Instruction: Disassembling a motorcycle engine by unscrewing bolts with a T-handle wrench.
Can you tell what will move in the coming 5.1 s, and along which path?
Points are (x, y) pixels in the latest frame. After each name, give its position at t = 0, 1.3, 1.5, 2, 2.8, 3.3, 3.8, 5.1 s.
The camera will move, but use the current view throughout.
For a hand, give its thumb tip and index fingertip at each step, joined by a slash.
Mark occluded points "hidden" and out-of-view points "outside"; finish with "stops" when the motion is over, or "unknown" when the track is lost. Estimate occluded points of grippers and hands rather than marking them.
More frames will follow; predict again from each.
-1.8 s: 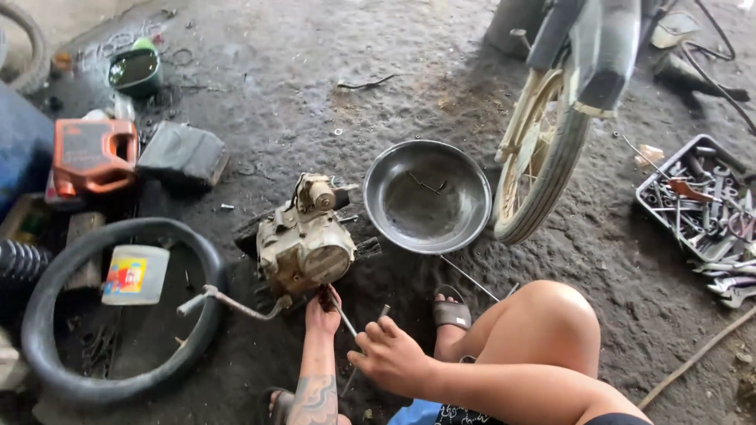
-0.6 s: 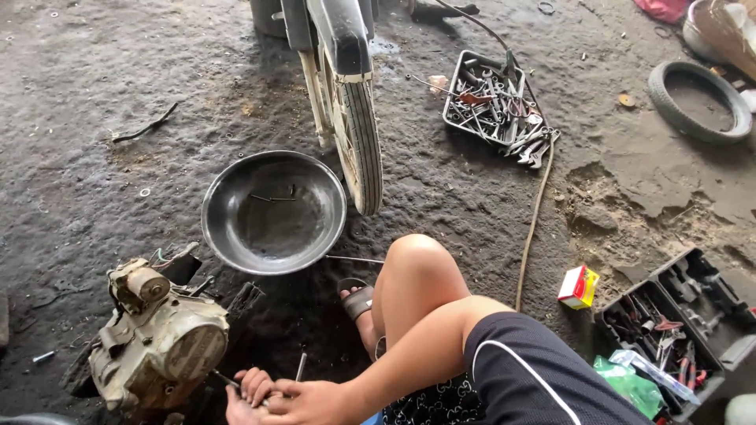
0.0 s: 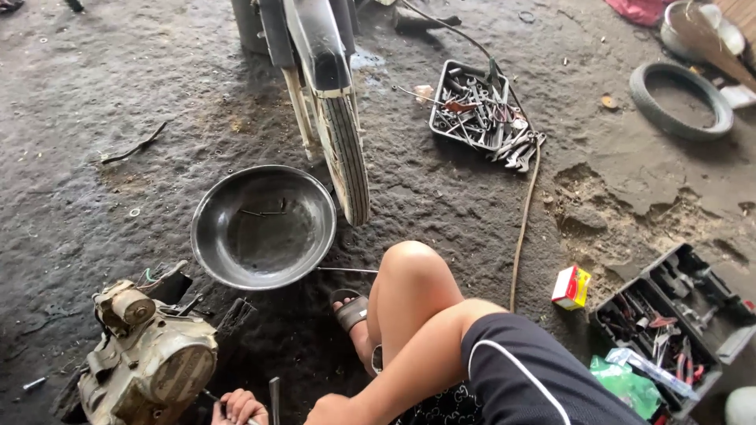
T-handle socket wrench: (242, 416) outside outside outside outside outside (287, 421) (316, 377)
left hand: (221, 397)/(223, 401) (222, 407)/(230, 406) (223, 409)/(230, 405) (222, 408)/(229, 403) (226, 408)/(234, 401) (226, 406)/(234, 396) (220, 403)/(220, 405) (277, 338)/(276, 329)
right hand: outside outside outside outside outside outside/(278, 405) outside (342, 376)/(354, 371)

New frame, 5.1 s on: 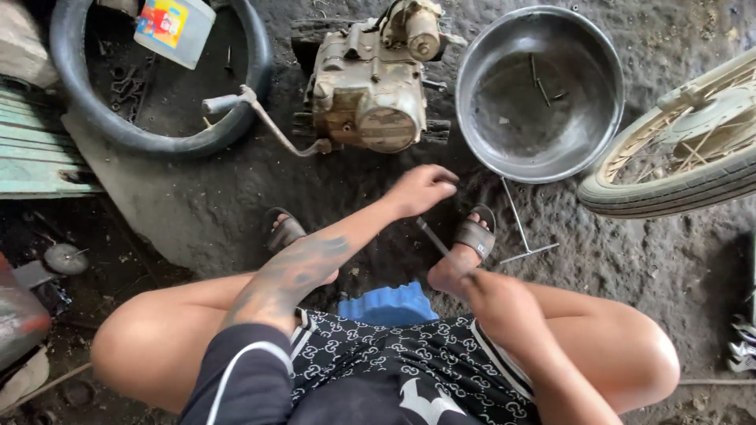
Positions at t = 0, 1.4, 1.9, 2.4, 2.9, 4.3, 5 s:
T-handle socket wrench: (446, 253) (376, 142) (371, 142) (370, 138) (367, 127) (383, 159) (360, 150)
short dark engine bolt: (449, 179) (500, 95) stops
left hand: (453, 186)/(456, 177) (386, 93)/(380, 71) (383, 86)/(382, 73) (376, 84)/(382, 78) (380, 83)/(387, 71) (388, 223)/(391, 217) (369, 156)/(382, 155)
right hand: (464, 283)/(467, 287) (359, 197)/(367, 193) (353, 207)/(363, 199) (359, 198)/(363, 191) (360, 184)/(367, 187) (392, 192)/(417, 153) (317, 231)/(282, 203)

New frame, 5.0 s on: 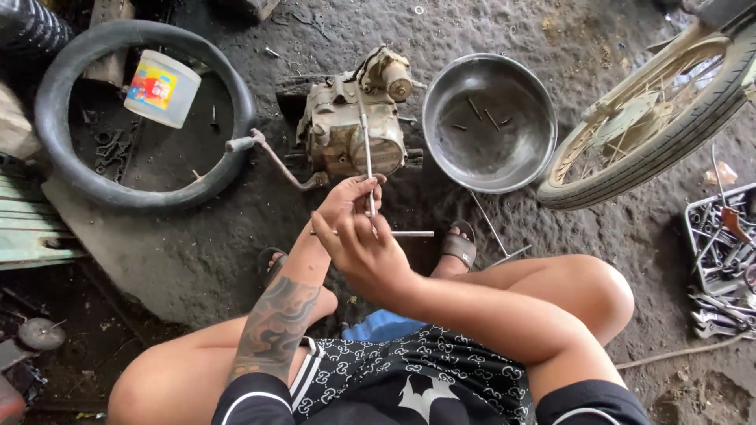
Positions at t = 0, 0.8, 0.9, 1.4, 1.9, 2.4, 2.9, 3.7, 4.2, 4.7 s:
T-handle socket wrench: (370, 171) (364, 191) (369, 188) (361, 187) (363, 186) (371, 169) (371, 170) (369, 194) (368, 189) (372, 188)
right hand: (347, 239)/(317, 217) (369, 275)/(375, 250) (382, 264)/(405, 231) (343, 290)/(354, 265) (328, 272)/(349, 224) (352, 264)/(383, 203) (364, 264)/(393, 221) (384, 277)/(385, 280) (373, 297)/(375, 242) (368, 296)/(377, 243)

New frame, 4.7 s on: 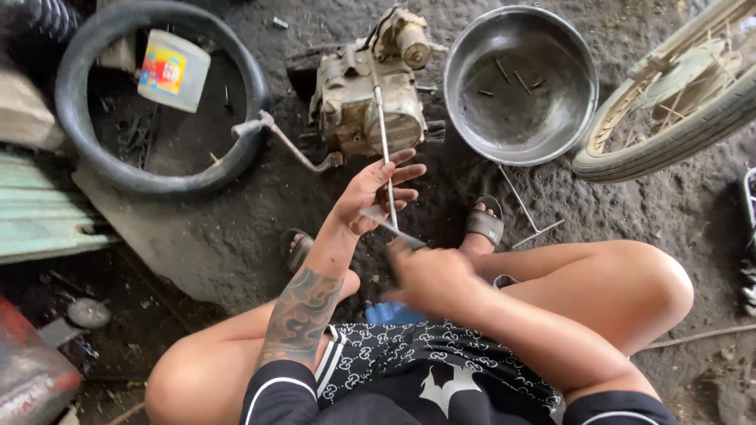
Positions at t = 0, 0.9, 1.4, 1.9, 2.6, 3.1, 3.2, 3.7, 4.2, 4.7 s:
T-handle socket wrench: (387, 171) (395, 171) (401, 171) (468, 205) (456, 268) (468, 270) (468, 269) (480, 253) (441, 214) (354, 167)
long steel engine bolt: hidden hidden hidden hidden hidden (419, 148) (473, 153) (509, 89) stops
left hand: (391, 163)/(410, 153) (397, 163)/(418, 155) (400, 163)/(420, 158) (383, 99)/(368, 94) (378, 93)/(364, 95) (439, 148)/(425, 160) (478, 154)/(468, 165) (471, 176)/(466, 160) (297, 217)/(300, 211) (303, 132)/(306, 111)
right hand: (386, 285)/(394, 230) (381, 289)/(382, 216) (403, 217)/(412, 197) (482, 235)/(493, 230) (472, 273)/(477, 276) (486, 274)/(490, 280) (488, 273)/(491, 280) (489, 263)/(492, 261) (486, 214)/(487, 232) (412, 190)/(392, 198)

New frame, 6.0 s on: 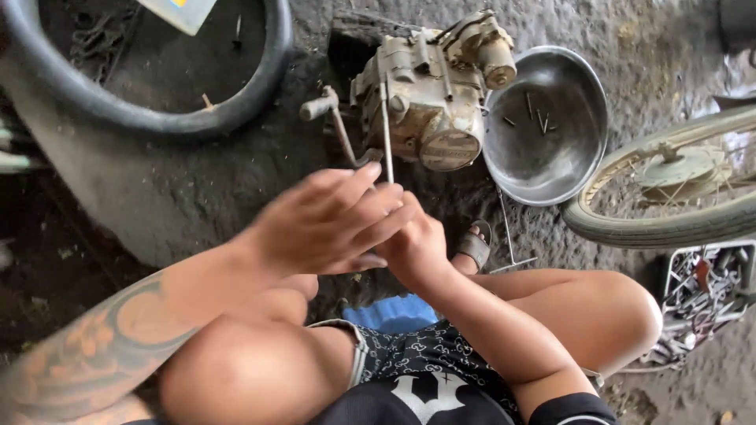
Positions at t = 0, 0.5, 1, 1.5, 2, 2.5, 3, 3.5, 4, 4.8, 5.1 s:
T-handle socket wrench: (387, 151) (384, 155) (385, 156) (389, 151) (396, 173) (388, 168) (395, 161) (383, 167) (389, 169) (396, 182) (395, 155)
left hand: (372, 211)/(367, 198) (374, 209)/(366, 224) (379, 246)/(349, 242) (404, 248)/(388, 260) (364, 238)/(405, 211) (362, 216)/(379, 214) (395, 249)/(372, 261) (390, 247)/(391, 235) (401, 238)/(412, 185) (386, 243)/(369, 257) (399, 245)/(394, 263)
right hand: (369, 224)/(391, 218) (394, 230)/(400, 230) (394, 222)/(394, 227) (406, 215)/(405, 226) (385, 235)/(387, 215) (376, 239)/(384, 224) (419, 217)/(402, 199) (400, 245)/(421, 221) (364, 241)/(355, 242) (422, 221)/(427, 216) (395, 216)/(374, 215)

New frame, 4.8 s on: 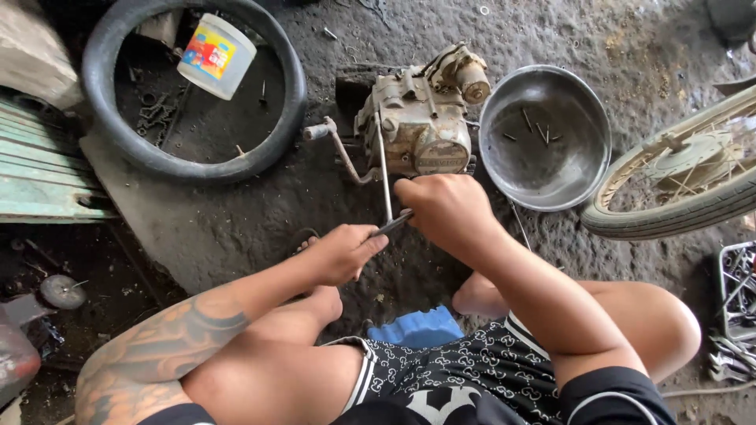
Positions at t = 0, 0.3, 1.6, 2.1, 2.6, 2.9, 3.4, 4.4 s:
T-handle socket wrench: (385, 183) (382, 161) (379, 165) (386, 184) (381, 160) (384, 180) (387, 179) (384, 184)
left hand: (384, 240)/(371, 255) (400, 245)/(396, 262) (388, 251)/(369, 263) (364, 256)/(374, 239) (382, 200)/(393, 200) (383, 238)/(361, 243) (374, 238)/(381, 218) (399, 240)/(384, 253)
right hand: (410, 213)/(411, 207) (383, 209)/(362, 207) (390, 218)/(375, 217) (382, 239)/(379, 218) (392, 247)/(393, 250) (408, 225)/(424, 210) (381, 226)/(391, 198) (400, 178)/(405, 171)

